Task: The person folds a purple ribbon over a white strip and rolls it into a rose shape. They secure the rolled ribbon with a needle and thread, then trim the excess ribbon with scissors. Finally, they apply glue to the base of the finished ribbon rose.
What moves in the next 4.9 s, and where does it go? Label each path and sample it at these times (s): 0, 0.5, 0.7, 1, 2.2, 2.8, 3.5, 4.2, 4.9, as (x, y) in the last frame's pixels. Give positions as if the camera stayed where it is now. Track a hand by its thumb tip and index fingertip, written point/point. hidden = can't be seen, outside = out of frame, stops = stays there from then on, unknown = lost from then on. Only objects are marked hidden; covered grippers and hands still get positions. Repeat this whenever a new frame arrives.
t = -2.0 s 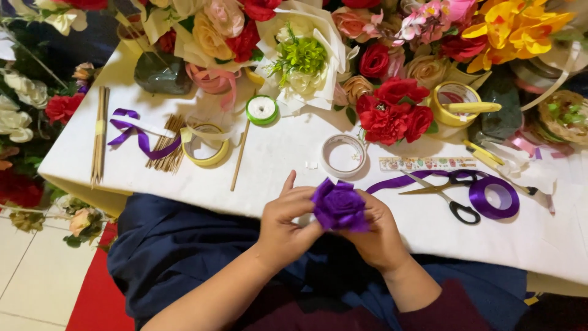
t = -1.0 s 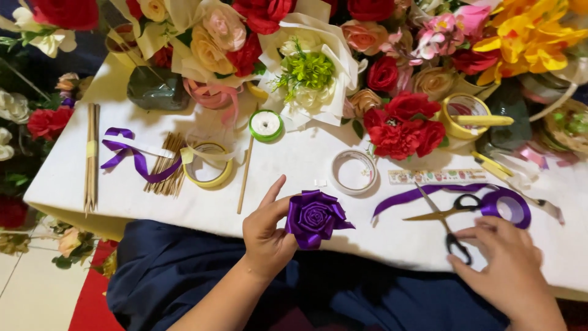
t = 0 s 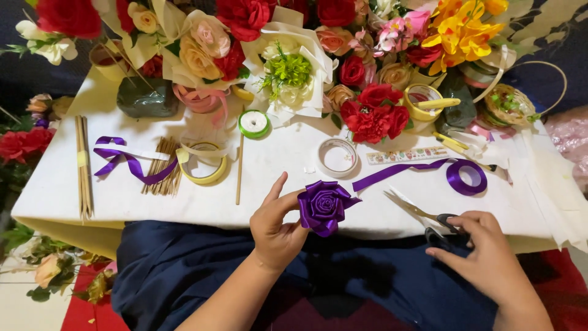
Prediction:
purple ribbon rose on a wooden stick: (324, 207) (332, 215) (333, 216) (333, 217) (335, 216) stops
black-handled scissors: (427, 222) (397, 239) stops
left hand: (317, 210)/(308, 194) (325, 217)/(317, 203) (324, 217)/(316, 203) (324, 219)/(317, 204) (326, 219)/(318, 204) (326, 217)/(320, 203) stops
right hand: (434, 250)/(446, 220) (387, 267)/(420, 250) (387, 266)/(419, 253) (387, 264)/(419, 255) (391, 264)/(421, 267) (386, 264)/(421, 266) (384, 265)/(422, 267) (385, 267)/(423, 269) (390, 261)/(425, 266)

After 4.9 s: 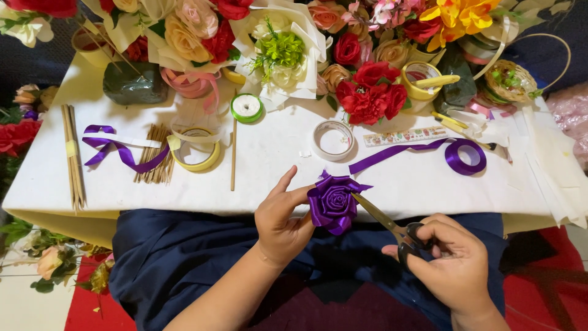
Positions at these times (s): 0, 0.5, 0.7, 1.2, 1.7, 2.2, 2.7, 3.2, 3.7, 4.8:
purple ribbon rose on a wooden stick: (334, 201) (334, 201) (335, 201) (338, 201) (335, 199) (342, 202) (343, 203) (370, 222) (362, 217) (354, 214)
black-handled scissors: (395, 229) (399, 228) (399, 229) (397, 229) (436, 200) (387, 164) stops
left hand: (322, 202)/(317, 193) (320, 201)/(316, 191) (321, 202)/(317, 191) (324, 202)/(320, 192) (325, 202)/(317, 189) (332, 204)/(324, 180) (333, 207)/(325, 182) (352, 221)/(355, 198) (348, 214)/(343, 191) (368, 240)/(329, 160)
right hand: (387, 248)/(423, 251) (387, 253)/(423, 252) (385, 253)/(424, 254) (390, 250)/(425, 252) (411, 221)/(414, 221) (392, 180)/(400, 171) (361, 226)/(359, 174) (371, 194)/(367, 194) (372, 190)/(373, 192) (342, 204)/(341, 193)

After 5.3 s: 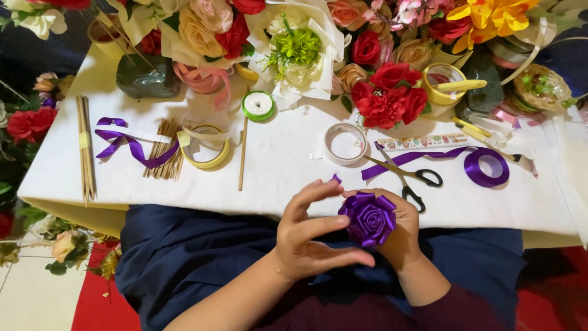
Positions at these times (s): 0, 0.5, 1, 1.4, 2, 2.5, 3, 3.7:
purple ribbon rose on a wooden stick: (369, 219) (372, 223) (370, 222) (369, 220) (341, 222) (349, 217) (341, 220) (349, 217)
left hand: (368, 269)/(342, 221) (357, 273)/(332, 212) (343, 220)/(321, 187) (328, 214)/(315, 181) (362, 231)/(347, 224) (360, 231)/(348, 208) (370, 253)/(344, 197) (386, 272)/(353, 184)
right hand: (360, 207)/(354, 196) (356, 214)/(351, 200) (353, 210)/(352, 198) (364, 214)/(360, 196) (350, 222)/(347, 209) (351, 221)/(351, 211) (354, 237)/(352, 212) (346, 222)/(347, 208)

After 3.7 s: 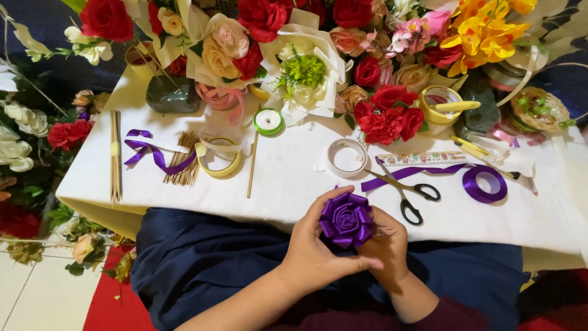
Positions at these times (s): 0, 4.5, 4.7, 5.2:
purple ribbon rose on a wooden stick: (346, 221) hidden hidden (327, 120)
right hand: (345, 227)/(346, 214) (478, 234)/(483, 235) (470, 229)/(476, 229) (482, 228)/(485, 230)

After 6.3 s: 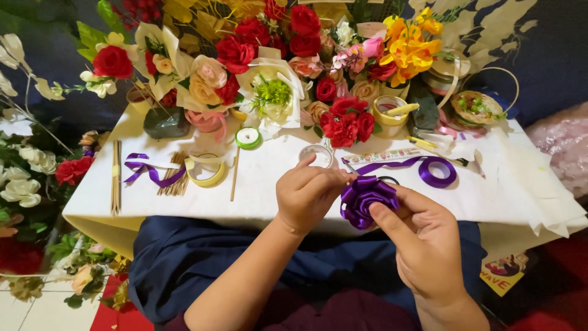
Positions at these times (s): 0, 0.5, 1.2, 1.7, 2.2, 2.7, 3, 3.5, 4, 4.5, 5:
purple ribbon rose on a wooden stick: (368, 201) (369, 205) (358, 199) (362, 199) (362, 210) (372, 219) (384, 228) (357, 214) (340, 204) (346, 197) (323, 173)
left hand: (348, 180)/(344, 183) (350, 184)/(343, 189) (347, 180)/(336, 187) (345, 177)/(337, 184) (357, 193)/(342, 199) (366, 207)/(350, 210) (322, 190)/(337, 164) (341, 206)/(340, 194) (327, 190)/(331, 184) (324, 189)/(322, 166) (306, 156)/(308, 157)
right hand: (374, 206)/(370, 189) (379, 210)/(374, 183) (403, 211)/(392, 189) (380, 217)/(401, 203) (362, 209)/(371, 192) (369, 228)/(376, 220) (391, 224)/(386, 210) (354, 214)/(355, 213) (347, 209)/(347, 211) (354, 205)/(353, 206) (329, 183)/(324, 183)

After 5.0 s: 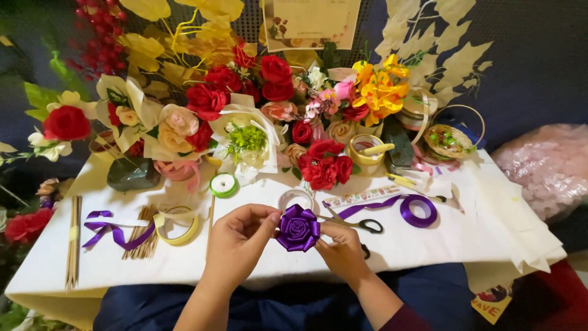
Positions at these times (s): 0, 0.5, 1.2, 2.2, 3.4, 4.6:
purple ribbon rose on a wooden stick: (298, 228) (294, 215) (303, 216) (306, 224) (237, 178) (243, 241)
left hand: (278, 216)/(281, 215) (276, 202)/(276, 194) (284, 211)/(284, 193) (296, 219)/(293, 212) (271, 207)/(269, 205) (231, 212)/(243, 202)
right hand: (306, 235)/(301, 235) (295, 212)/(289, 205) (305, 210)/(296, 214) (310, 225)/(308, 227) (297, 228)/(296, 214) (366, 248)/(376, 229)

